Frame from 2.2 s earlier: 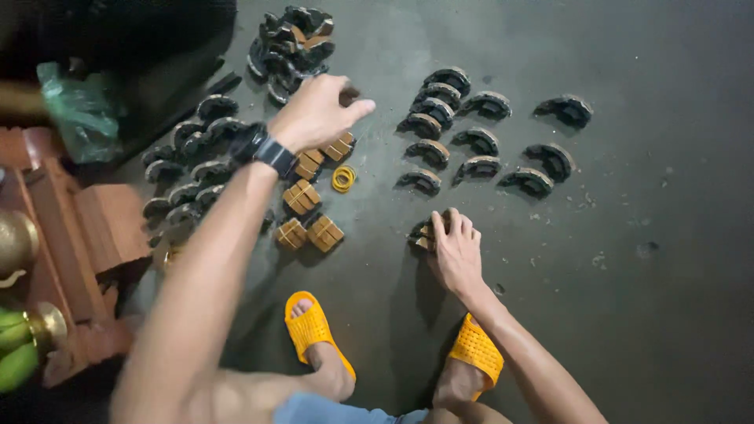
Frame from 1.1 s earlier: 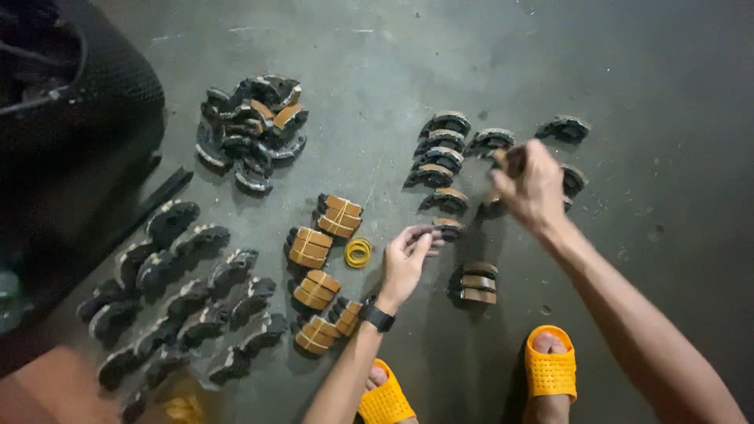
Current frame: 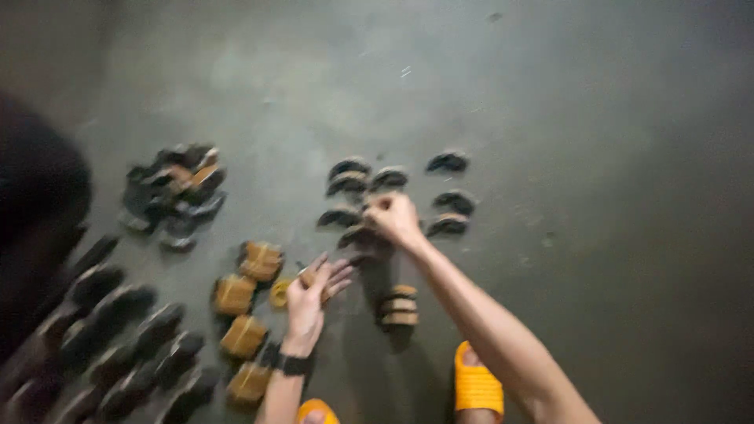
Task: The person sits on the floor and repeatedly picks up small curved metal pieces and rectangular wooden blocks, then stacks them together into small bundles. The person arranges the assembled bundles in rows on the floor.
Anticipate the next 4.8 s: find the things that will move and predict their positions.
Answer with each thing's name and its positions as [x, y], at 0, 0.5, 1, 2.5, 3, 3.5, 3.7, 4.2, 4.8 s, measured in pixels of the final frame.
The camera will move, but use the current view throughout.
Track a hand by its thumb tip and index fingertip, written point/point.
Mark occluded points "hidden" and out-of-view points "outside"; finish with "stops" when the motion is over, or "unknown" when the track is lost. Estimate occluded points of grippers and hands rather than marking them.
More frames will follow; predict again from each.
curved brake shoe with tan lining: [311, 276] [316, 286] [307, 278] [305, 291] [309, 290] [308, 282] [315, 288] [306, 286] [294, 298]
curved brake shoe with tan lining: [371, 208] [327, 280] [311, 268] [313, 278] [318, 278] [319, 271] [326, 280] [320, 282] [308, 290]
curved brake shoe with tan lining: [448, 161] [448, 161] [446, 155] [444, 134] stops
curved brake shoe with tan lining: [455, 201] [455, 201] [455, 201] [455, 201] [467, 188] [327, 264] [330, 269] [325, 272] [317, 281]
curved brake shoe with tan lining: [448, 223] [448, 223] [448, 223] [448, 223] [448, 223] [448, 223] [448, 223] [453, 203] [373, 251]
left hand: [323, 271]/[326, 259] [323, 270]/[330, 257] [332, 276]/[328, 257] [327, 287]/[332, 281] [334, 286]/[332, 276] [339, 273]/[333, 281] [343, 287]/[334, 286] [332, 284]/[333, 271] [331, 291]/[326, 280]
right hand: [368, 211]/[375, 208] [403, 232]/[399, 225] [463, 151]/[471, 154] [454, 141]/[450, 123] [479, 196]/[484, 182] [338, 282]/[333, 257] [337, 283]/[331, 264] [459, 222]/[447, 182] [366, 275]/[367, 250]

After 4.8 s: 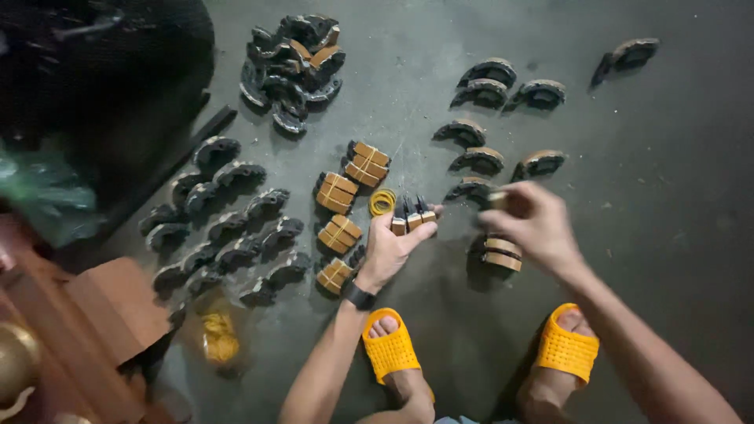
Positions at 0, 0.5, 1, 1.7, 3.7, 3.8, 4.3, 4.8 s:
curved brake shoe with tan lining: [398, 221] [395, 231] [407, 217] [402, 227] [393, 196] stops
curved brake shoe with tan lining: [413, 218] [398, 224] [413, 209] [413, 212] [673, 184] stops
curved brake shoe with tan lining: [428, 213] [421, 225] [429, 211] [428, 212] [692, 179] stops
curved brake shoe with tan lining: [500, 199] [441, 227] [446, 217] [448, 224] [702, 167] stops
curved brake shoe with tan lining: [538, 164] [538, 164] [538, 164] [538, 164] [537, 179] [538, 171] [411, 200] [408, 203]
curved brake shoe with tan lining: [470, 190] [470, 190] [470, 190] [470, 190] [470, 190] [470, 190] [479, 202] [506, 197]
left hand: [439, 228]/[436, 214] [434, 238]/[425, 230] [435, 231]/[426, 227] [436, 229]/[424, 234] [419, 196]/[424, 208] [415, 184]/[428, 189] [396, 171]/[414, 182] [406, 189]/[419, 179]
right hand: [480, 222]/[490, 195] [428, 249]/[437, 221] [434, 239]/[449, 215] [426, 240]/[429, 213] [529, 188]/[538, 190] [523, 181]/[528, 181] [475, 202]/[477, 187] [506, 191]/[520, 183]

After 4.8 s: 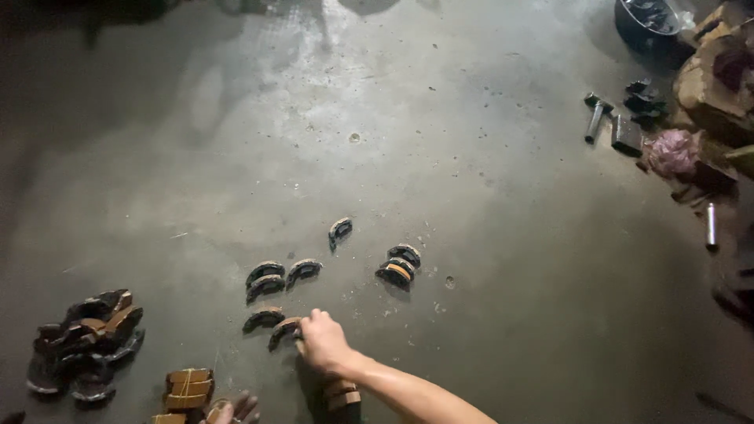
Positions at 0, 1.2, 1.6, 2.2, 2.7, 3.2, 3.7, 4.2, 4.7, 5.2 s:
curved brake shoe with tan lining: [217, 412] [220, 407] [219, 411] [208, 420] outside outside outside outside outside outside
curved brake shoe with tan lining: [234, 411] [234, 394] [233, 398] [221, 406] [222, 410] [206, 423] [204, 417] [202, 417] [203, 421] [210, 417]
curved brake shoe with tan lining: [303, 345] [249, 383] [247, 383] [238, 393] [240, 401] [222, 413] [219, 408] [218, 407] [219, 412] [225, 409]
curved brake shoe with tan lining: [284, 330] [284, 330] [284, 330] [284, 330] [284, 330] [269, 325] [278, 345] [233, 406] [234, 412] [239, 411]
curved brake shoe with tan lining: [264, 318] [264, 318] [264, 318] [264, 318] [264, 318] [264, 318] [264, 318] [264, 318] [264, 318] [243, 317]
left hand: [233, 398]/[240, 381] [248, 398]/[243, 395] [249, 398]/[250, 390] [251, 401]/[236, 414] [251, 411]/[236, 409] [234, 423]/[218, 420] [232, 417]/[218, 414] [233, 415]/[217, 411] [236, 418]/[217, 414] [245, 416]/[224, 407]
right hand: [301, 340]/[307, 328] [269, 388]/[249, 370] [265, 388]/[254, 376] [244, 414]/[237, 392] [253, 414]/[245, 394] [283, 318]/[268, 306] [279, 359]/[282, 334] outside/[244, 404] outside/[243, 409] [253, 311]/[245, 302]

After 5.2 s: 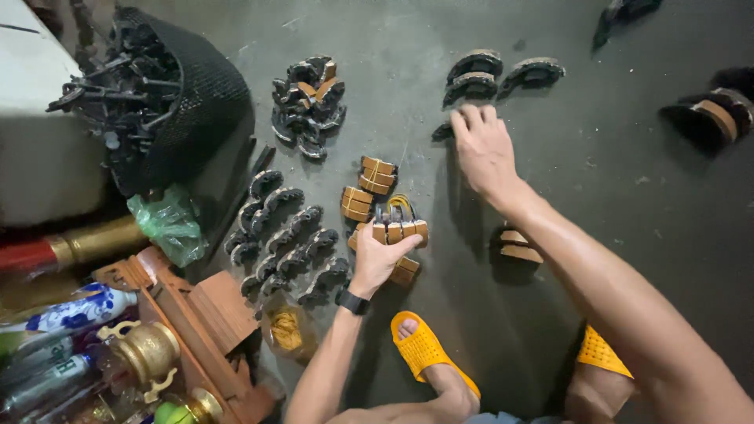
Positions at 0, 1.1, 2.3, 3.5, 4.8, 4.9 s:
curved brake shoe with tan lining: [379, 230] [373, 236] [383, 245] [368, 235] [389, 228] [387, 232]
curved brake shoe with tan lining: [408, 226] [403, 232] [413, 233] [395, 226] [432, 215] [444, 200]
curved brake shoe with tan lining: [421, 228] [417, 229] [428, 229] [411, 228] [479, 158] [479, 158]
curved brake shoe with tan lining: [449, 128] [431, 224] [444, 229] [441, 190] [488, 137] [488, 137]
left hand: [422, 242]/[407, 225] [419, 247]/[404, 234] [376, 214]/[398, 222] [416, 233]/[403, 221] [426, 222]/[421, 218] [425, 223]/[421, 216]
right hand: [459, 130]/[453, 116] [420, 249]/[434, 219] [439, 210]/[444, 221] [449, 210]/[449, 174] [434, 236]/[441, 205] [453, 215]/[452, 191]

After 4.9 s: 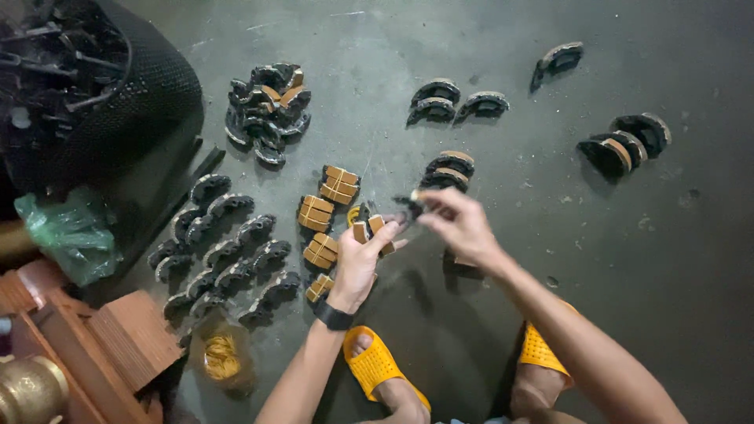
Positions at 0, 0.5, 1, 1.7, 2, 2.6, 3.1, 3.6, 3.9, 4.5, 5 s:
curved brake shoe with tan lining: [359, 230] [361, 222] [368, 229] [388, 214] [399, 213] [518, 156] [508, 168] [508, 175] [509, 174] stops
curved brake shoe with tan lining: [377, 226] [381, 221] [469, 181] [501, 186] stops
curved brake shoe with tan lining: [412, 205] [445, 175] [452, 180] stops
curved brake shoe with tan lining: [436, 91] [436, 91] [436, 91] [436, 91] [436, 91] [436, 91] [436, 91] [436, 91] [436, 91] [448, 97] [386, 225]
curved brake shoe with tan lining: [431, 108] [431, 108] [431, 108] [431, 108] [431, 108] [431, 108] [431, 108] [431, 108] [431, 108] [433, 108] [369, 236]
left hand: [398, 222]/[393, 217] [381, 219]/[385, 207] [381, 215]/[388, 209] [336, 205]/[392, 198] [347, 211]/[399, 205] [391, 219]/[407, 204] [400, 223]/[415, 211] [396, 214]/[410, 211] [389, 211]/[401, 210] [383, 217]/[396, 213] [369, 221]/[380, 223]
right hand: [418, 221]/[418, 198] [457, 166]/[459, 154] [480, 192]/[485, 175] [431, 216]/[429, 206] [397, 231]/[405, 205] [517, 173]/[532, 155] [508, 198]/[522, 158] [515, 206]/[525, 164] [457, 126]/[457, 90] [443, 108]/[454, 102] [394, 251]/[392, 240]

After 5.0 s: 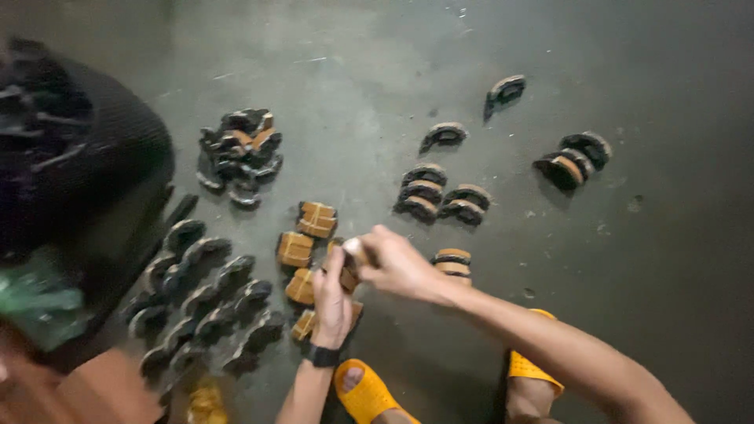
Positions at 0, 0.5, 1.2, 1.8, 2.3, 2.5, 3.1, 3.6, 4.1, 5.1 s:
curved brake shoe with tan lining: [561, 171] [561, 171] [561, 171] [549, 174] [390, 252] [389, 251] [378, 241] [366, 230] [368, 237] [358, 232]
curved brake shoe with tan lining: [505, 92] [505, 92] [505, 92] [505, 92] [505, 92] [505, 92] [505, 92] [505, 92] [505, 92] [476, 144]
curved brake shoe with tan lining: [355, 250] [373, 257] [365, 256] [353, 250] [371, 250] [373, 252] [362, 249] [353, 241] [354, 245] [345, 241]
curved brake shoe with tan lining: [339, 261] [358, 262] [352, 264] [340, 260] [358, 259] [358, 261] [349, 255] [339, 247] [340, 253] [330, 246]
curved brake shoe with tan lining: [444, 135] [444, 135] [444, 135] [444, 135] [444, 135] [444, 135] [442, 129] [418, 197] [382, 235] [370, 227]
left hand: [337, 247]/[349, 248] [388, 260]/[387, 257] [389, 259]/[380, 260] [366, 257]/[363, 240] [385, 262]/[377, 251] [389, 263]/[380, 257] [391, 259]/[377, 250] [382, 245]/[368, 235] [374, 254]/[363, 241] [370, 245]/[357, 239]
right hand: [365, 274]/[363, 263] [371, 275]/[370, 247] [372, 280]/[369, 251] [549, 186]/[561, 174] [384, 275]/[387, 239] [384, 272]/[387, 241] [452, 152]/[446, 123] [400, 233]/[413, 200] [370, 270]/[388, 237] [481, 163]/[481, 145]

